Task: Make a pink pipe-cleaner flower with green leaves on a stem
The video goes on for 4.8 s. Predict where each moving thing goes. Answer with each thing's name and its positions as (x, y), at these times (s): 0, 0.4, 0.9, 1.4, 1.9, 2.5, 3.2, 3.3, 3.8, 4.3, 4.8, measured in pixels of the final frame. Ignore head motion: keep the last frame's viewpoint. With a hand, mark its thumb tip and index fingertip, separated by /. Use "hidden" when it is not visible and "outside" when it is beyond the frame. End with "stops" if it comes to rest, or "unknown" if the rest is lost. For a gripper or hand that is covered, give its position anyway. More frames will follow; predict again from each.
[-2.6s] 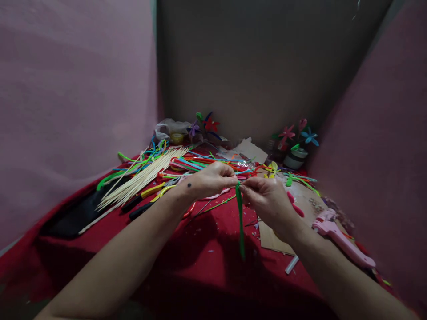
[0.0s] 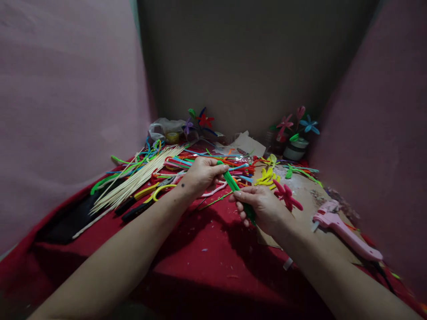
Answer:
green pipe-cleaner leaf: (234, 187) (236, 188) (233, 188) (231, 186) (239, 192) (243, 181) (248, 183) (248, 183) (243, 179) stops
left hand: (231, 168)/(223, 175) (241, 179)/(232, 188) (230, 171)/(224, 176) (223, 168)/(216, 172) (241, 195)/(240, 196) (234, 183)/(233, 188) (237, 188)/(237, 196) (238, 187)/(238, 197) (237, 181)/(237, 188) (238, 183)/(239, 190) (237, 183)/(235, 192)
right hand: (233, 195)/(234, 201) (234, 193)/(234, 199) (232, 194)/(233, 202) (236, 195)/(235, 199) (237, 197)/(243, 205) (252, 169)/(244, 186) (242, 183)/(242, 186) (241, 184)/(243, 186) (247, 178)/(247, 184) (250, 179)/(251, 181) (251, 178)/(251, 179)

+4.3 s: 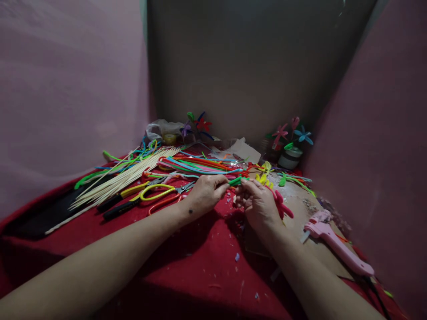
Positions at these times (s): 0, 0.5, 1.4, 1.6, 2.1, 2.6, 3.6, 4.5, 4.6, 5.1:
green pipe-cleaner leaf: (234, 182) (233, 182) (235, 186) (242, 195) (234, 180) (235, 188) (227, 168) (218, 182) (218, 184) (217, 186)
left hand: (229, 185)/(229, 193) (228, 185)/(226, 195) (229, 195)/(231, 204) (238, 198)/(239, 205) (228, 182)/(230, 187) (226, 189)/(229, 196) (232, 176)/(230, 185) (220, 166)/(210, 174) stops
right hand: (241, 182)/(242, 185) (242, 181)/(242, 182) (236, 187)/(236, 191) (241, 190)/(246, 190) (236, 188)/(235, 193) (236, 186)/(238, 189) (236, 184)/(235, 193) (220, 202)/(222, 211) (221, 202)/(223, 210) (219, 205)/(223, 214)

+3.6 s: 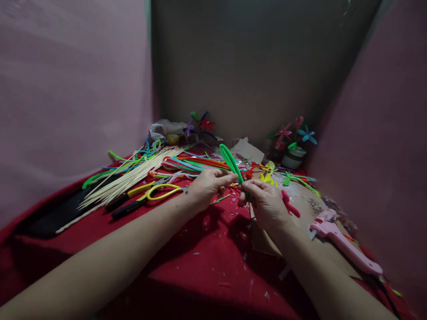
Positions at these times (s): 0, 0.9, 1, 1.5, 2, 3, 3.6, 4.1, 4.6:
green pipe-cleaner leaf: (233, 167) (225, 182) (224, 183) (223, 186) (230, 176) (270, 180) stops
left hand: (240, 175)/(237, 184) (227, 166)/(217, 173) (227, 166)/(217, 174) (225, 167)/(217, 172) (239, 183)/(231, 189) (239, 170)/(236, 173) (204, 164)/(208, 167) (203, 164)/(205, 167) unknown
right hand: (243, 183)/(242, 192) (228, 201)/(230, 210) (229, 201)/(231, 209) (227, 204)/(231, 213) (230, 195)/(232, 207) (216, 216)/(222, 230) (216, 219)/(227, 233) (214, 220)/(224, 234) (214, 220)/(223, 234)

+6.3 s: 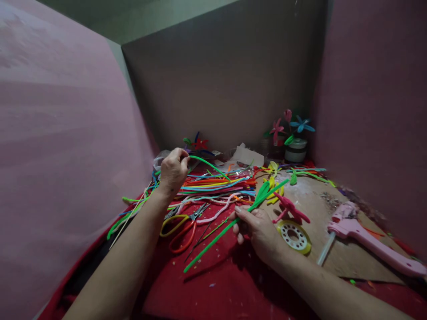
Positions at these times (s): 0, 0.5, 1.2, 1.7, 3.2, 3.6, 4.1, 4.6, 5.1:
green pipe cleaner: (239, 219) (237, 213) (244, 202) (252, 198) (267, 189) (268, 189) (271, 192) (257, 196) (253, 201)
green pipe cleaner: (202, 161) (227, 191) (247, 198) (252, 194) (266, 186) (258, 187) (233, 178) (240, 201) (238, 203)
left hand: (187, 158)/(187, 159) (216, 203)/(212, 205) (228, 221)/(216, 227) (226, 223)/(220, 228) (244, 206)/(240, 214) (241, 207)/(238, 213) (218, 194)/(220, 198) (248, 202)/(244, 204) (244, 201)/(236, 201)
right hand: (236, 206)/(231, 220) (233, 209)/(234, 212) (235, 211)/(228, 208) (235, 205)/(236, 212) (241, 200)/(241, 211) (238, 203)/(243, 214) (247, 193)/(245, 198) (245, 198)/(243, 200) (243, 200)/(239, 199)

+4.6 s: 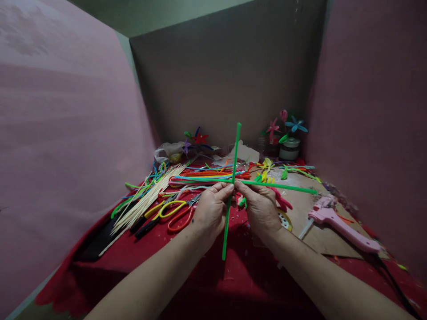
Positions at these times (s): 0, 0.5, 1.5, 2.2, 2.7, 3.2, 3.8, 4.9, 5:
green pipe cleaner: (247, 182) (243, 186) (234, 183) (247, 193) (232, 226) (245, 228) (247, 228) (250, 243) (249, 245)
green pipe cleaner: (232, 186) (231, 187) (225, 179) (223, 187) (217, 185) (224, 193) (222, 192) (212, 181) (210, 182)
left hand: (239, 186)/(236, 188) (235, 186)/(229, 186) (228, 196)/(234, 200) (225, 192)/(226, 190) (218, 188)/(217, 189) (227, 198)/(228, 202) (216, 187)/(219, 189) (217, 173)/(222, 174) (215, 174)/(220, 177)
right hand: (237, 183)/(235, 185) (235, 185)/(231, 184) (231, 193)/(222, 186) (232, 193)/(224, 192) (227, 201)/(222, 196) (222, 195)/(226, 201) (227, 191)/(232, 196) (218, 207)/(229, 213) (219, 204)/(228, 208)

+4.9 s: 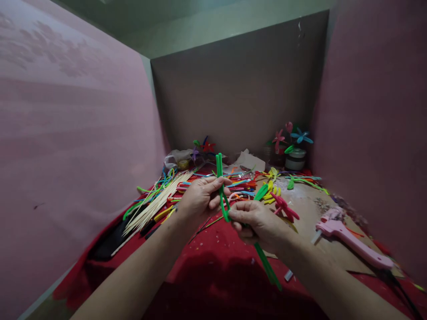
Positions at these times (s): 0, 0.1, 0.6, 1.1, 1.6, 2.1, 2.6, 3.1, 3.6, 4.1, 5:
green pipe cleaner: (258, 248) (257, 250) (247, 251) (253, 246) (252, 236) (252, 227) (239, 218) (248, 228) (249, 233) stops
green pipe cleaner: (222, 187) (220, 188) (208, 183) (223, 165) (207, 174) (223, 166) (213, 170) (222, 174) (224, 176) stops
left hand: (226, 179)/(231, 181) (225, 180)/(229, 184) (207, 173)/(211, 177) (229, 187)/(232, 184) (236, 191)/(236, 191) (238, 182)/(232, 189) (229, 182)/(223, 189) (235, 189)/(234, 195) (238, 193)/(237, 195) (238, 192)/(236, 199) (236, 191)/(233, 201)
right hand: (228, 212)/(237, 218) (228, 209)/(237, 214) (225, 210)/(222, 211) (232, 200)/(233, 206) (235, 198)/(236, 202) (236, 197)/(234, 201) (233, 219)/(236, 224) (234, 197)/(236, 200) (241, 198)/(244, 201) stops

